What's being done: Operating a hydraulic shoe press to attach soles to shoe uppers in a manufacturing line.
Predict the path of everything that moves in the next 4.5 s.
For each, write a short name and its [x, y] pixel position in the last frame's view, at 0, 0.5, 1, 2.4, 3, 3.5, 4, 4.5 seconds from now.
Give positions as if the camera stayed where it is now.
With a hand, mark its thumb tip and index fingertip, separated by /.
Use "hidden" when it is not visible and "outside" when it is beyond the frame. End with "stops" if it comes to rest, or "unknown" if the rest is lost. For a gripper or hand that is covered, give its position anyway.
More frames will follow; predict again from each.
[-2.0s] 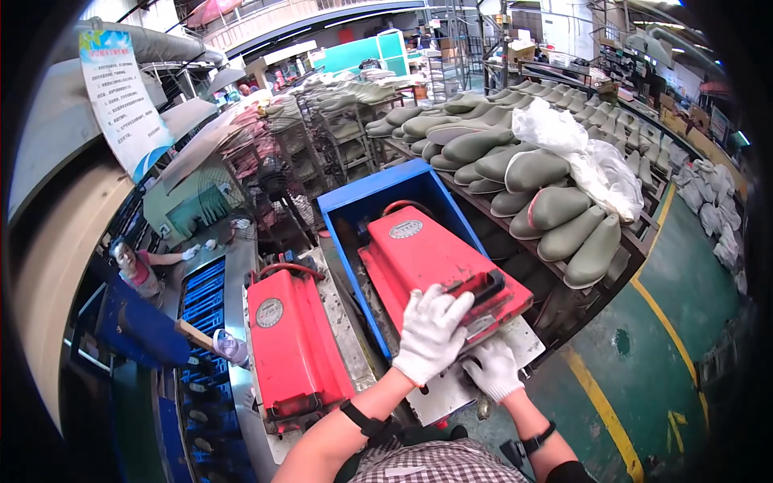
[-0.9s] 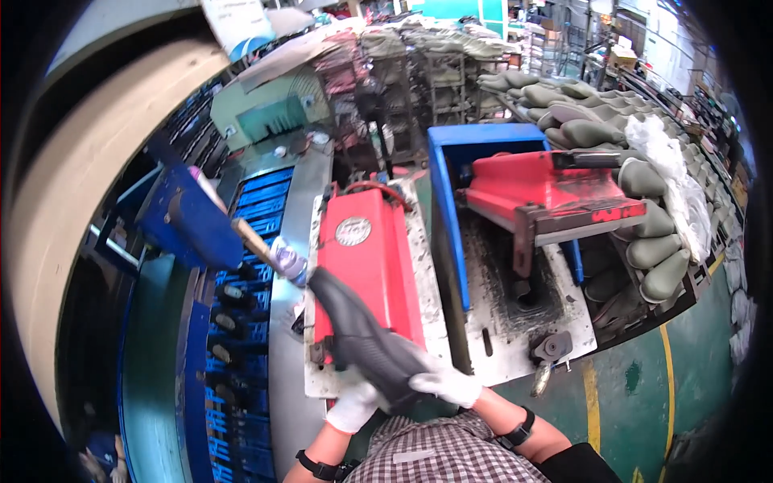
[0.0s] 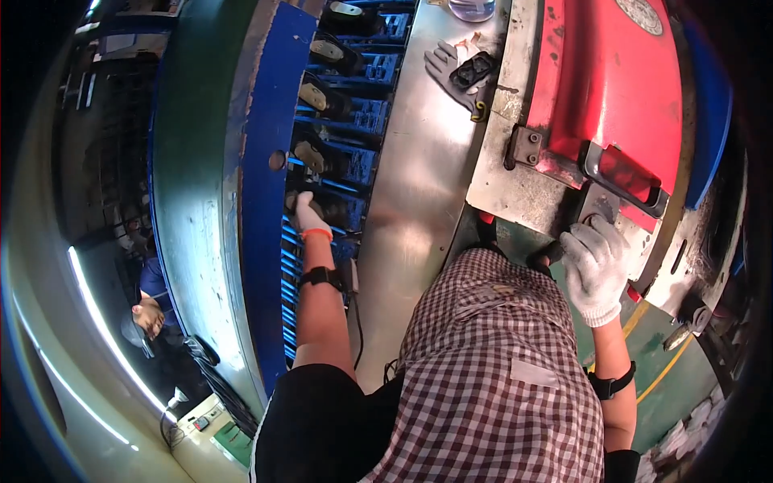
left hand: [303, 191]/[301, 191] [314, 197]/[289, 199] [609, 204]/[618, 181] [623, 222]/[586, 196] [631, 216]/[603, 193] [632, 210]/[613, 188] [630, 213]/[612, 188] [630, 217]/[611, 194]
right hand: [572, 260]/[569, 238] [573, 257]/[569, 237] [581, 246]/[590, 236] [559, 245]/[571, 236] [570, 241]/[579, 227] [582, 230]/[581, 210] [581, 231]/[581, 213] [583, 239]/[583, 221]

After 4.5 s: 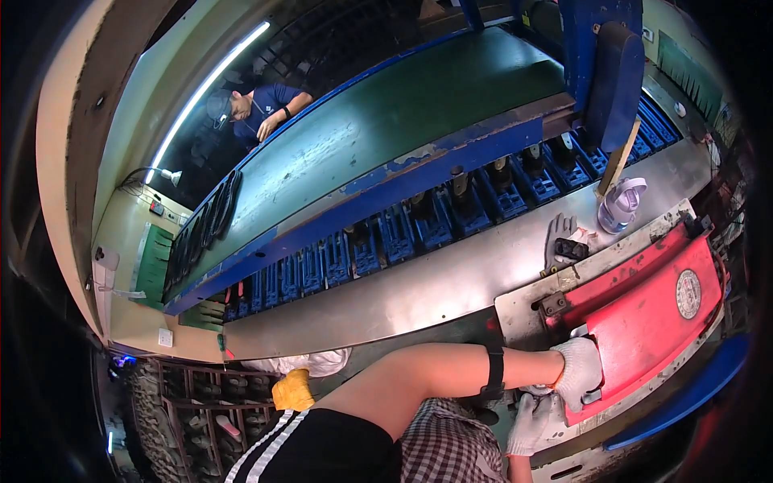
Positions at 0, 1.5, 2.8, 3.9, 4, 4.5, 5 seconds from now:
left hand: [568, 406]/[571, 384] [570, 406]/[571, 384] [577, 399]/[580, 385] [573, 402]/[578, 385] [572, 401]/[578, 385] [579, 393]/[581, 388] [583, 403]/[585, 399]
right hand: [526, 397]/[537, 390] [528, 400]/[536, 390] [536, 394]/[540, 390] [535, 397]/[539, 393] [536, 397]/[541, 394] [537, 407]/[539, 407] [537, 423]/[545, 407]

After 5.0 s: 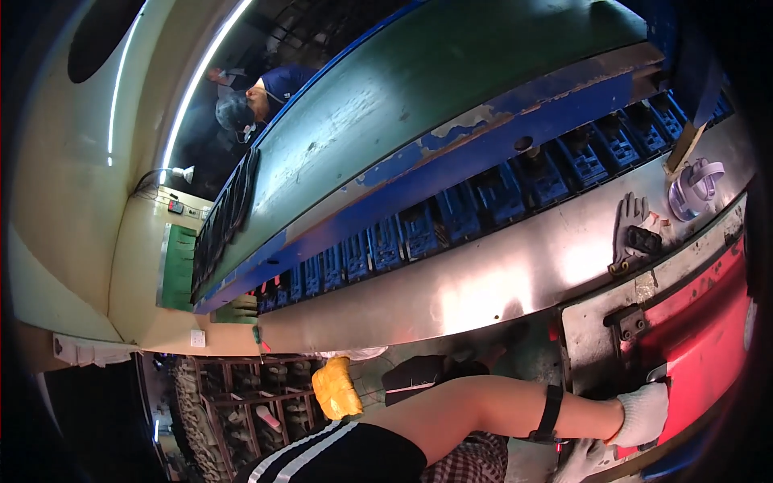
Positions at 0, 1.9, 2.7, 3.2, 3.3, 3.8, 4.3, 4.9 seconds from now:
left hand: [634, 429]/[636, 422] [461, 309]/[474, 305] unknown

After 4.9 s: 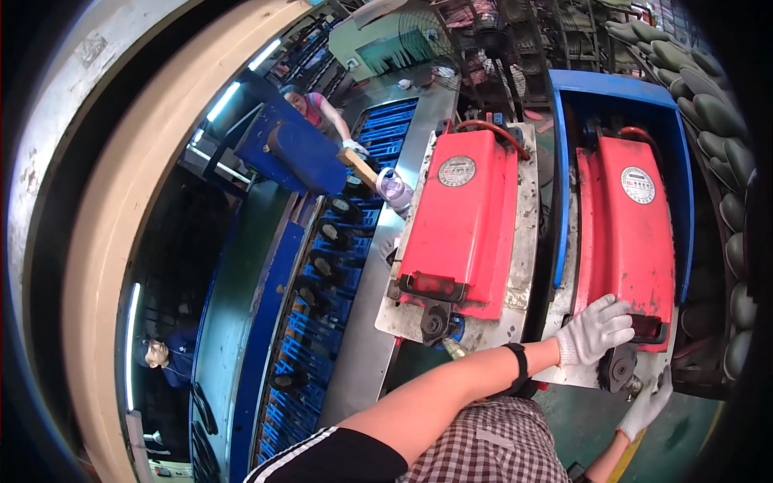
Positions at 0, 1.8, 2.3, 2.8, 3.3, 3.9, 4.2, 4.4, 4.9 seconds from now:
left hand: [613, 341]/[628, 332] [464, 309]/[445, 309] [464, 311]/[451, 308] [466, 311]/[452, 307] [465, 310]/[449, 308] [464, 310]/[449, 307] [468, 303]/[459, 302] [470, 300]/[466, 297] [476, 293]/[477, 284]
right hand: [655, 379]/[664, 367] [647, 361]/[648, 365] [650, 358]/[652, 363] [650, 357]/[651, 362] [647, 360]/[648, 366] [649, 360]/[652, 365] [655, 342]/[672, 331] [656, 338]/[672, 325] [526, 343]/[528, 339]

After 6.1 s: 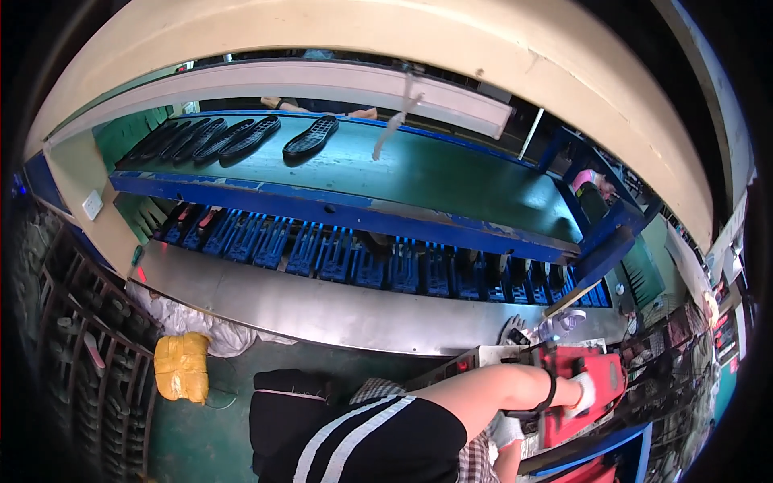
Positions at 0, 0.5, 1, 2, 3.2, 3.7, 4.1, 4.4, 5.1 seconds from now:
red press lid with round label: [586, 389] [607, 375] [606, 377] [598, 387] [598, 387] [598, 387] [598, 387] [603, 398] [563, 392]
black shoe on a last: hidden hidden hidden hidden [396, 256] [542, 381] [534, 388] [536, 389] hidden
metal latch lever with brass handle: [498, 420] [498, 420] [498, 420] [498, 420] [498, 420] [498, 420] [498, 420] [498, 420] [487, 399]
left hand: [565, 411]/[573, 403] [599, 407]/[624, 385] [578, 406]/[605, 389] [446, 259]/[440, 257] [386, 255]/[389, 261] [522, 362]/[542, 343] [582, 348]/[609, 329] [632, 379]/[642, 376] [527, 420]/[524, 410]
right hand: [506, 400]/[491, 407] [543, 387]/[551, 385] [552, 386]/[560, 387] [499, 410]/[513, 407] [501, 404]/[506, 404] [538, 384]/[551, 397] [536, 387]/[555, 396] [541, 386]/[556, 400] [443, 409]/[445, 405]

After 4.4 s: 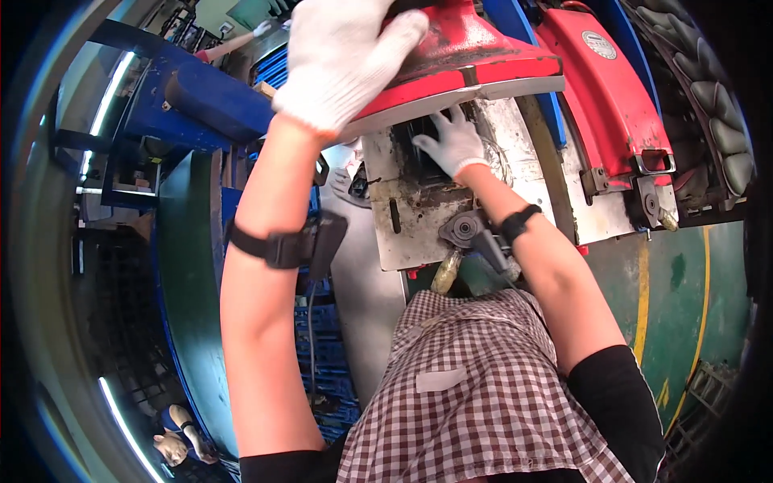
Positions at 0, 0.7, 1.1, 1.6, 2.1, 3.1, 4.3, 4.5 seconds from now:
red press lid with round label: [610, 103] [610, 103] [610, 103] [610, 103] [610, 86] [647, 18] [627, 7] [627, 7]
red press lid with round label: [447, 60] [426, 107] stops
black shoe on a last: hidden hidden hidden hidden hidden hidden [594, 162] [458, 203]
metal latch lever with brass handle: [657, 210] [657, 210] [657, 210] [645, 214] [640, 219] hidden hidden [646, 228]
metal latch lever with brass handle: [453, 254] [450, 256] [463, 264] [479, 242] stops
left hand: [414, 12]/outside [483, 192]/[464, 188] [481, 200]/[464, 193] [464, 169]/[464, 166] [629, 200]/[638, 183] unknown
right hand: [417, 142]/[436, 109] [469, 285]/[460, 269] [465, 259]/[451, 274] [664, 218]/[671, 208] [646, 239]/[644, 250] [600, 117]/[609, 101] [633, 194]/[607, 159] [509, 237]/[488, 186]

